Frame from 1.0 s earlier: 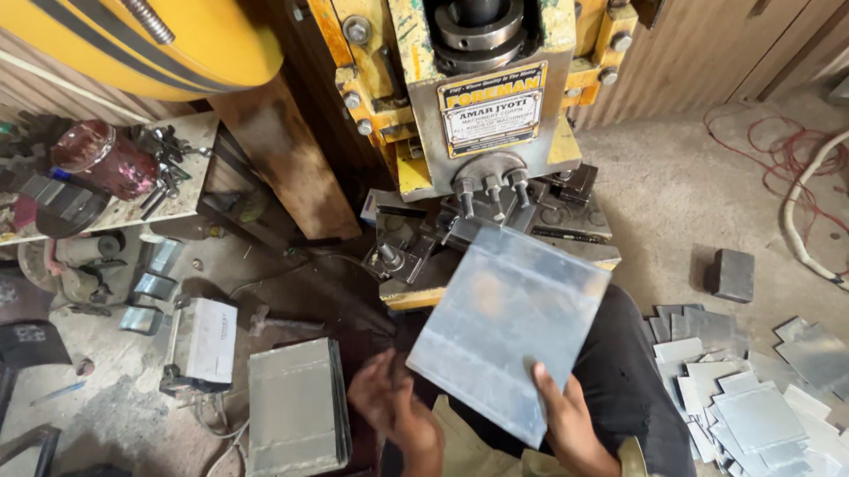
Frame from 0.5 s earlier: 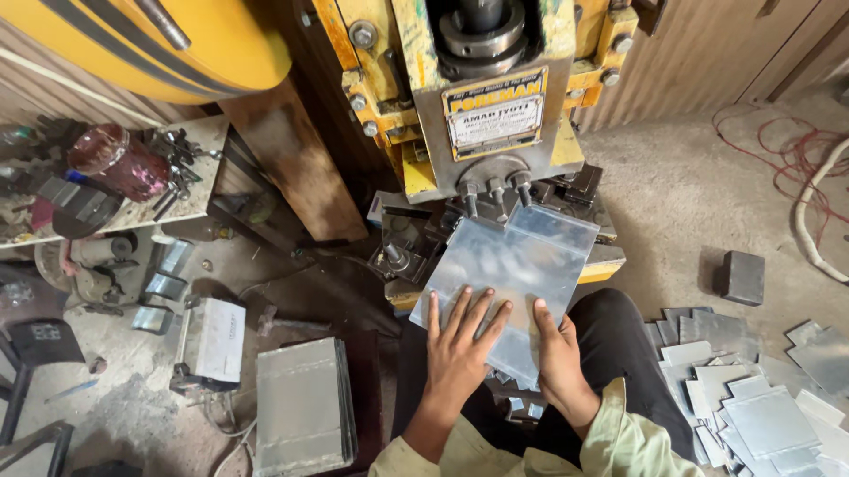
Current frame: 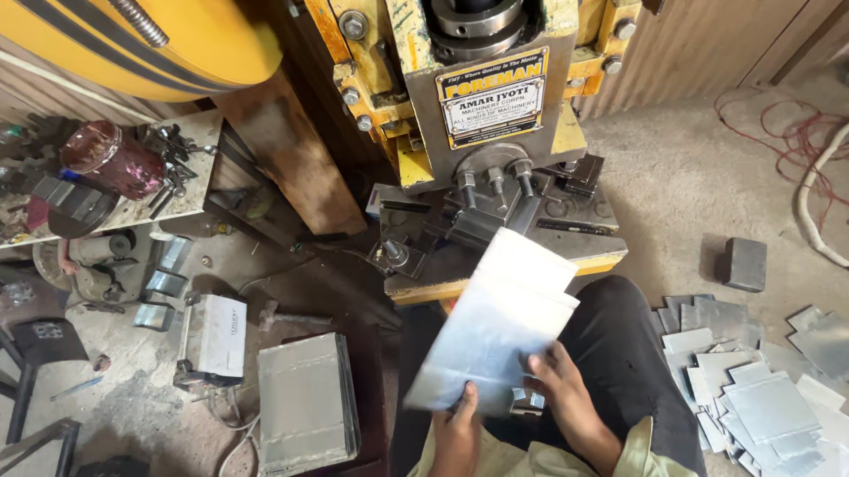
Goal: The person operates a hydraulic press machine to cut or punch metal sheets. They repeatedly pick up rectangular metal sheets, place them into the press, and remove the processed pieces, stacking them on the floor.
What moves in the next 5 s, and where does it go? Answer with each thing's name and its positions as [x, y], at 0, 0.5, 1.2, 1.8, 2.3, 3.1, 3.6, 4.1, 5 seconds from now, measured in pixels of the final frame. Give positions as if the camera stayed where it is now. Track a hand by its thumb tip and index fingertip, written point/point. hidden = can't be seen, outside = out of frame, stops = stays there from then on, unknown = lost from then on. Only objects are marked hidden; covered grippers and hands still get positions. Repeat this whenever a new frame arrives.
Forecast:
rectangular metal sheet: [494, 326] [498, 300] [540, 322] [518, 278] [512, 306] [504, 282] [585, 301] [641, 338] [766, 421]
rectangular metal sheet: [304, 401] [304, 401] [304, 401] [304, 401] [304, 401] [304, 401] [304, 401] [312, 399] [327, 391]
left hand: [471, 385]/[471, 369] [481, 336]/[478, 316] [437, 438]/[482, 396] [489, 349]/[506, 305] [474, 368]/[488, 344] [478, 323]/[482, 306] [409, 340]/[415, 322] [322, 372]/[269, 382] [308, 403]/[294, 385]
right hand: [536, 357]/[530, 345] [539, 300]/[533, 285] [560, 358]/[571, 346] [538, 289]/[544, 269] [586, 305]/[547, 298] [547, 283]/[545, 269] [623, 308]/[617, 295] unknown

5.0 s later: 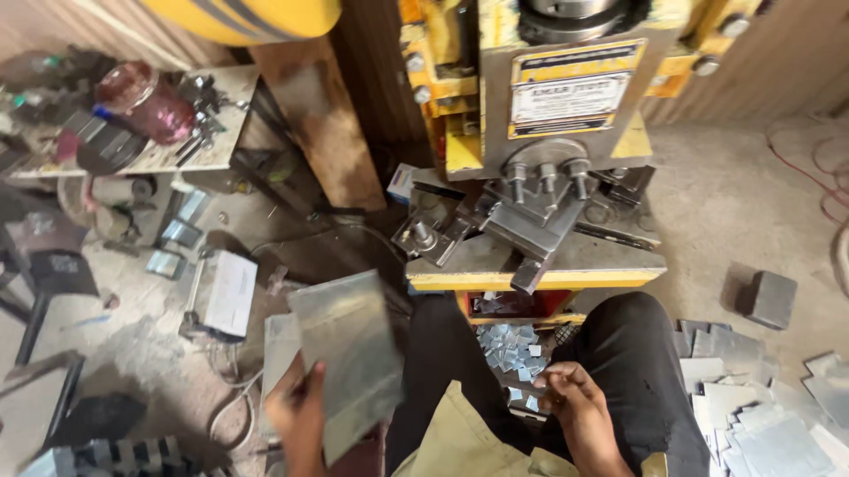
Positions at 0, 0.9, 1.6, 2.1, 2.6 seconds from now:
rectangular metal sheet: [345, 360] [565, 281] [523, 323] [544, 288] [541, 292]
left hand: [324, 369]/[312, 349] [534, 371]/[552, 318] [487, 383]/[491, 368] [515, 326]/[514, 299] [521, 342]/[523, 316]
right hand: [558, 376]/[549, 370] [578, 309]/[577, 292] [566, 365]/[560, 348] [589, 290]/[575, 279] [594, 314]/[614, 275]

